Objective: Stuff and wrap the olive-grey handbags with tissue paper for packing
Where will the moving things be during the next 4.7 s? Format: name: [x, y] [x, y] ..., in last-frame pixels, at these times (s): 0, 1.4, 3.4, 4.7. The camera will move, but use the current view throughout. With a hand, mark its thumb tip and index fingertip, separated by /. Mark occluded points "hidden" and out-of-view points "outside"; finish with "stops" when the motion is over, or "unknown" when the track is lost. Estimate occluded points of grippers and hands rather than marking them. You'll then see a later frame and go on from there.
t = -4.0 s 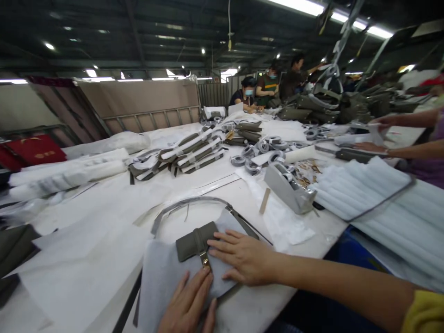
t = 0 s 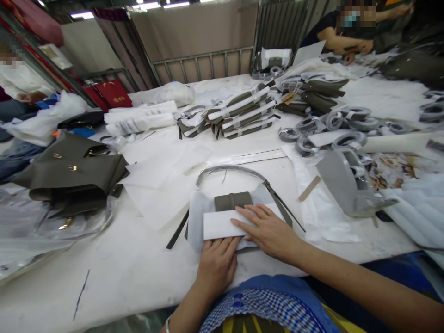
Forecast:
olive-grey handbag with tissue under its flap: [233, 215] [233, 215] [228, 210] [232, 203]
white foam strip: [236, 223] [243, 223] [239, 204] [240, 209]
white foam strip: hidden hidden [348, 260] [252, 226]
left hand: [233, 253]/[241, 236] [240, 241]/[253, 226] [232, 221]/[247, 205] [236, 228]/[247, 209]
right hand: [247, 236]/[234, 222] outside/[430, 257] [412, 295]/[394, 270] [273, 213]/[260, 209]

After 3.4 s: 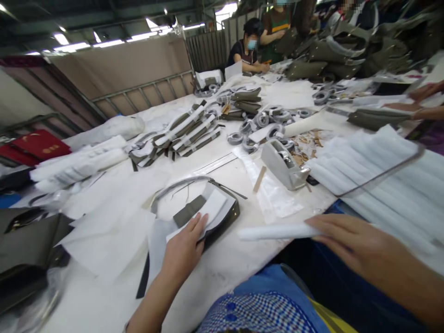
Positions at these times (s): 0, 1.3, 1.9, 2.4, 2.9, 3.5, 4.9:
olive-grey handbag with tissue under its flap: [196, 227] [199, 218] [198, 220] [199, 221] [194, 223] [188, 225] [188, 226]
white foam strip: [199, 218] [202, 222] [202, 223] [203, 225] [195, 226] [184, 229] [186, 228]
white foam strip: [284, 231] [216, 234] hidden hidden [235, 212] [220, 215] [219, 214]
clear plastic wrapping strip: hidden hidden hidden hidden hidden [273, 221] [256, 243]
left hand: [196, 237]/[206, 216] [203, 243]/[208, 220] [215, 232]/[213, 220] [215, 228]/[216, 214] unknown
right hand: [321, 239]/[310, 225] [232, 213]/[216, 215] [232, 216]/[217, 220] unknown

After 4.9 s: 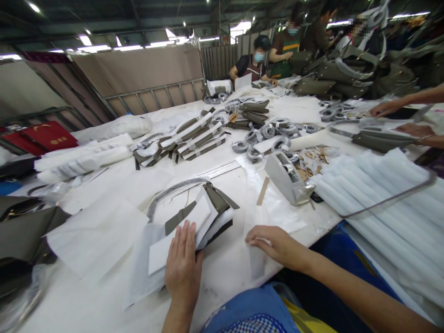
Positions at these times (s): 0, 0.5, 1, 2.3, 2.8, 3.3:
olive-grey handbag with tissue under its flap: [185, 233] [184, 231] [186, 233] [195, 246] [196, 243] [196, 241]
white foam strip: [182, 236] [183, 236] [184, 235] [202, 250] stops
clear plastic wrapping strip: [255, 259] [243, 267] [248, 262] [209, 194] [203, 190] [205, 189]
left hand: [195, 246]/[192, 225] [195, 246]/[192, 225] [194, 247]/[194, 224] [216, 263]/[219, 244] unknown
right hand: [252, 240]/[250, 243] [226, 253]/[226, 225] [220, 243]/[220, 231] [199, 199]/[199, 194] [199, 189]/[197, 190] [190, 184]/[193, 183]

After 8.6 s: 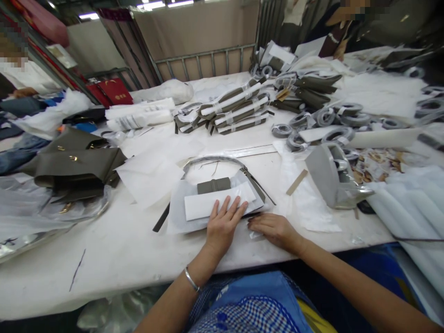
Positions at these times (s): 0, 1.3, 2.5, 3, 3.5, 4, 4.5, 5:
clear plastic wrapping strip: [253, 222] [250, 205] hidden hidden [245, 198] stops
piece of clear tape: hidden hidden hidden [344, 173] [370, 172] [367, 213] [366, 221] [260, 217]
right hand: [259, 229]/[249, 230] [244, 201]/[245, 203] unknown

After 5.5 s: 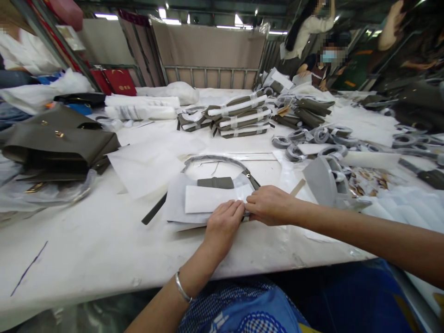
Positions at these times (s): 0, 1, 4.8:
right hand: [250, 217]/[253, 210] [243, 205]/[249, 204] unknown

